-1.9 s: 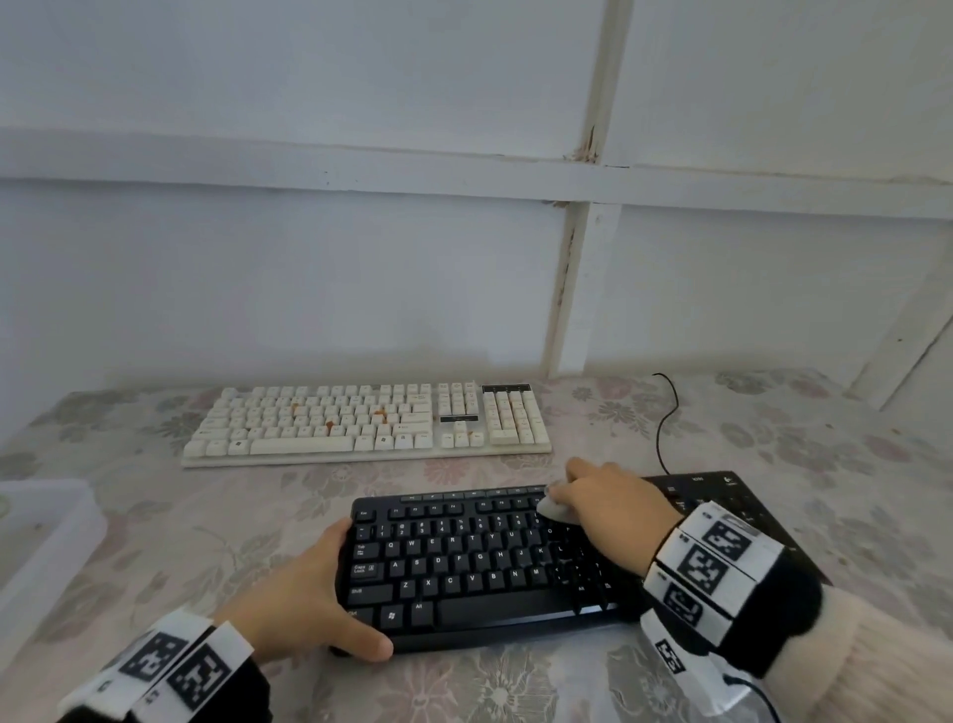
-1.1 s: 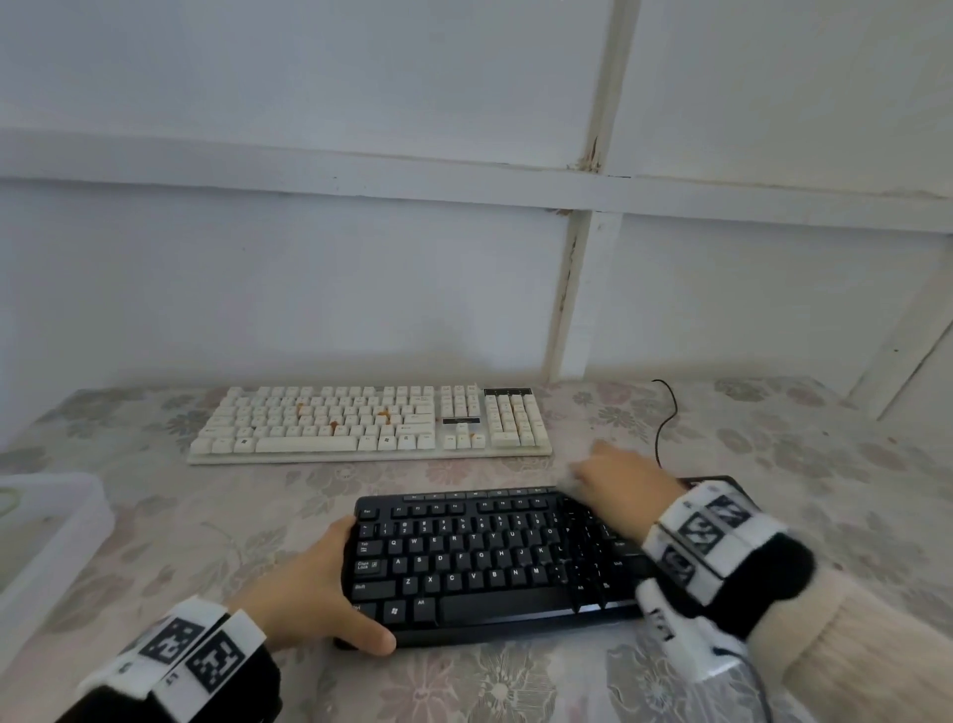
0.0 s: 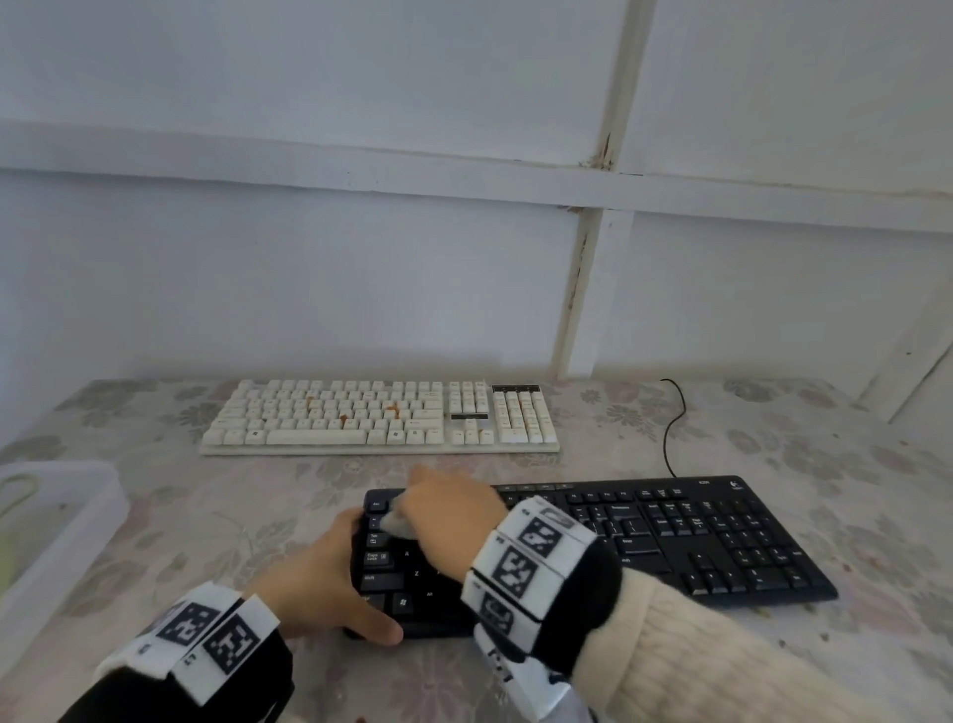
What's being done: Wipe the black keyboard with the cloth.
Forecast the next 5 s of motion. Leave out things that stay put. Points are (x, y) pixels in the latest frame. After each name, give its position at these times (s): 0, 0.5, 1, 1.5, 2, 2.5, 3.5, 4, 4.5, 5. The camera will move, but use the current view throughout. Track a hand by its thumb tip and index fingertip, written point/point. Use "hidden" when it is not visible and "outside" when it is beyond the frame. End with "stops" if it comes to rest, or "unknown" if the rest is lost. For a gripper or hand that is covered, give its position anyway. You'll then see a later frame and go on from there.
small grey cloth: (396, 522) (469, 523) (367, 530) (541, 518) (523, 518) (634, 513) (693, 500) (749, 502) (422, 525) (464, 544)
right hand: (390, 519)/(415, 517) (504, 530)/(486, 527) (386, 526)/(387, 524) (571, 528)/(555, 536) (539, 520)/(527, 525) (651, 514)/(653, 526) (684, 496)/(692, 517) (734, 495)/(774, 525) (416, 520)/(447, 530) (507, 550)/(469, 548)

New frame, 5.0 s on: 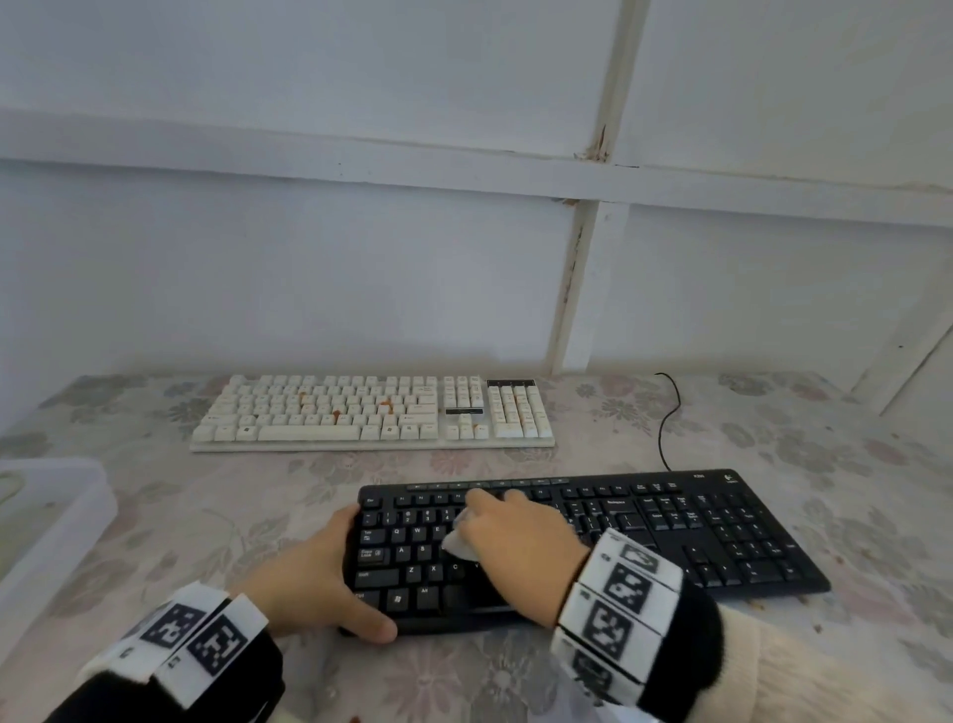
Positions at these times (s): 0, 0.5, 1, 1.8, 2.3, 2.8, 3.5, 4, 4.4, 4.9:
small grey cloth: (459, 540) (361, 547) (507, 536) (613, 529) (511, 536) (600, 518) (748, 520) (663, 527) (746, 513) (531, 515)
right hand: (502, 546)/(464, 543) (377, 549)/(381, 540) (530, 531)/(523, 540) (622, 526)/(624, 538) (550, 537)/(513, 527) (598, 514)/(620, 530) (756, 519)/(743, 527) (697, 537)/(653, 516) (744, 506)/(759, 530) (518, 507)/(549, 531)

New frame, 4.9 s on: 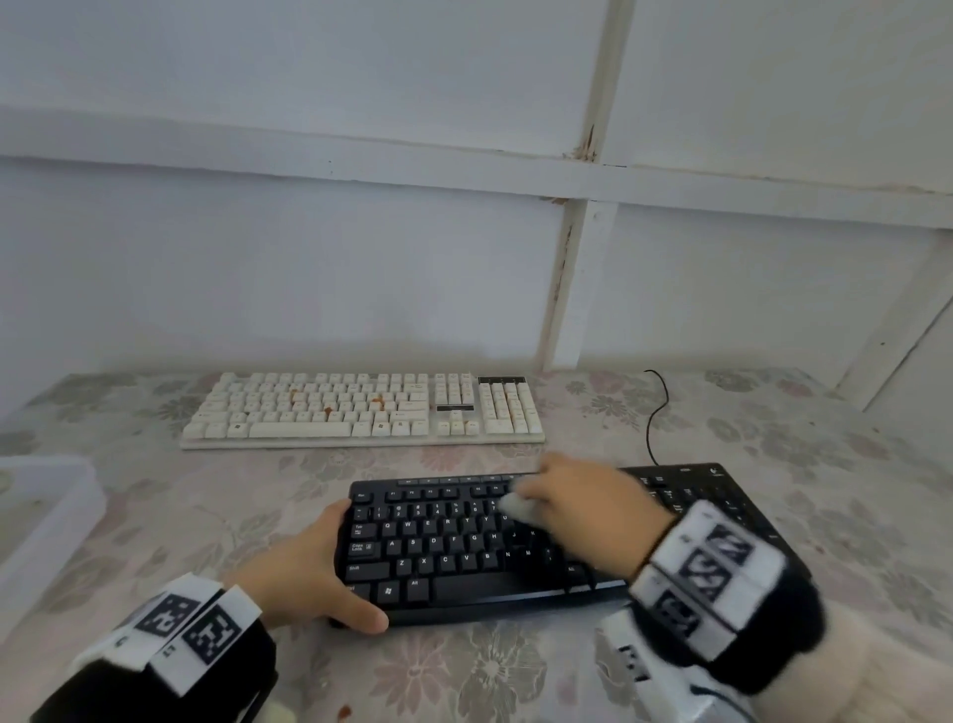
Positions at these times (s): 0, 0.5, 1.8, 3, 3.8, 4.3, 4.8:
small grey cloth: (520, 507) (394, 555) (519, 539) (682, 535) (736, 528) (754, 523) (437, 549)
right hand: (507, 499)/(538, 522) (420, 551)/(400, 544) (550, 539)/(522, 542) (707, 537)/(671, 529) (770, 546)/(725, 534) (752, 520)/(745, 530) (442, 544)/(439, 548)

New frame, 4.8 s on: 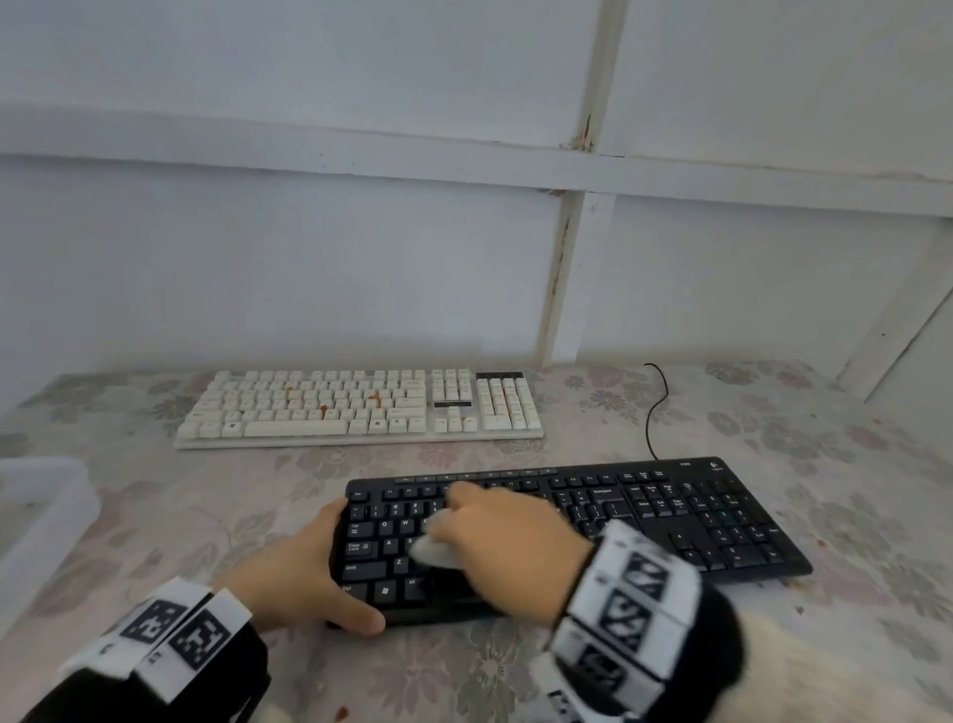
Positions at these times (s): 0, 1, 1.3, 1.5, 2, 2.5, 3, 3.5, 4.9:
small grey cloth: (433, 549) (350, 563) (408, 571) (495, 561) (492, 567) (599, 544) (591, 559) (656, 554) (752, 538)
right hand: (439, 543)/(436, 547) (380, 562)/(361, 547) (431, 562)/(418, 551) (533, 556)/(504, 547) (535, 564)/(481, 540) (585, 527)/(631, 549) (634, 562)/(588, 550) (665, 554)/(654, 558) (738, 526)/(780, 565)

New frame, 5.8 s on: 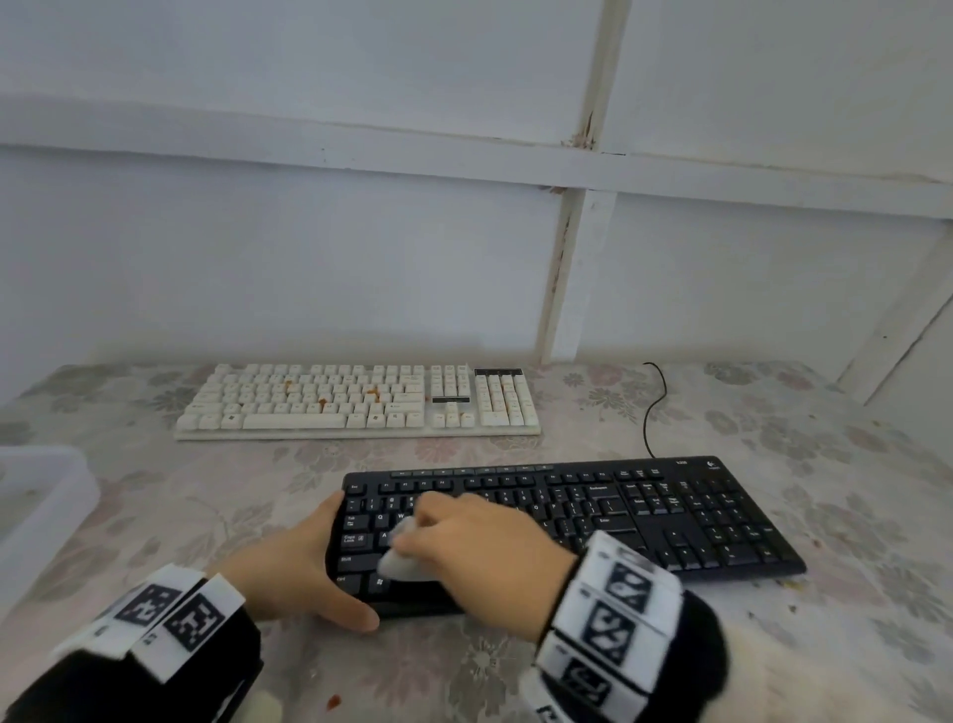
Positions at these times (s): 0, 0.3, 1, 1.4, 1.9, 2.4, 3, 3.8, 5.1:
small grey cloth: (402, 558) (347, 568) (543, 569) (340, 566) (495, 585) (628, 571) (620, 575) (744, 554) (800, 553)
left hand: (375, 632)/(373, 493) (373, 633)/(377, 487) (373, 609)/(356, 480) (387, 637)/(351, 488) (384, 599)/(357, 478) (382, 603)/(348, 482) stops
right hand: (431, 555)/(390, 545) (377, 576)/(350, 570) (550, 546)/(522, 562) (364, 574)/(339, 572) (523, 578)/(476, 573) (692, 639)/(648, 601) (661, 645)/(614, 597) (749, 544)/(736, 581) (799, 557)/(792, 572)

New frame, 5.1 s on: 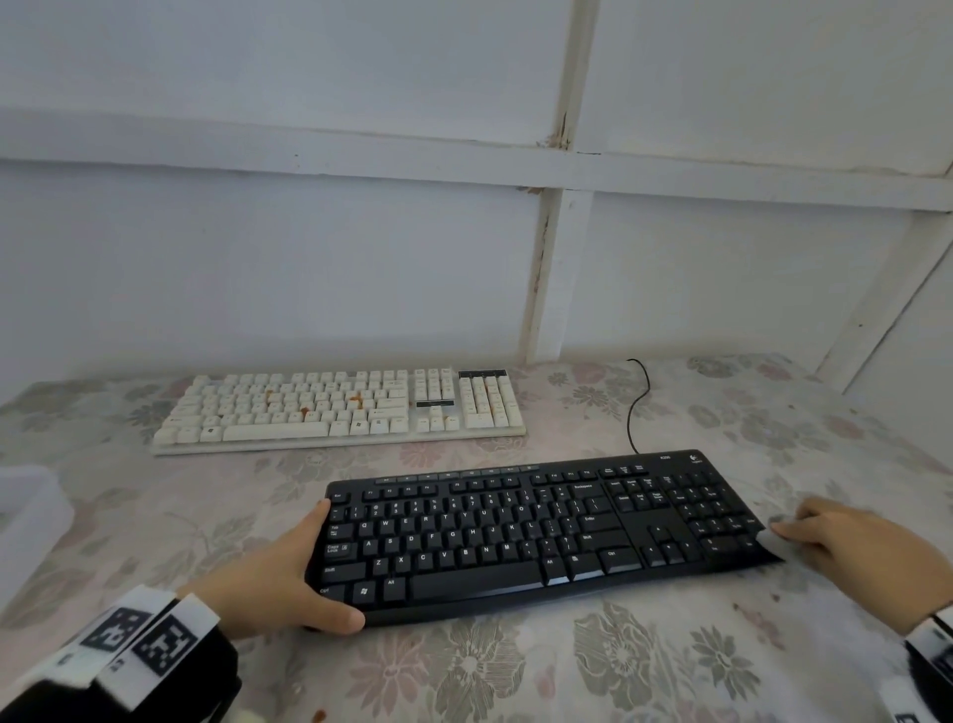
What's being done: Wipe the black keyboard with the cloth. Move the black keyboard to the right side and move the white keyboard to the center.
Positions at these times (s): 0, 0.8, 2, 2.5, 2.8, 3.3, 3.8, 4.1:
small grey cloth: (780, 543) (776, 571) outside outside outside outside stops
left hand: (366, 613)/(332, 491) (369, 639)/(340, 497) outside outside outside outside (253, 557)/(258, 445) (365, 582)/(313, 473)
right hand: (779, 547)/(774, 562) (742, 560)/(725, 553) outside outside outside (45, 524)/(103, 456) (496, 485)/(551, 426) (668, 536)/(687, 483)

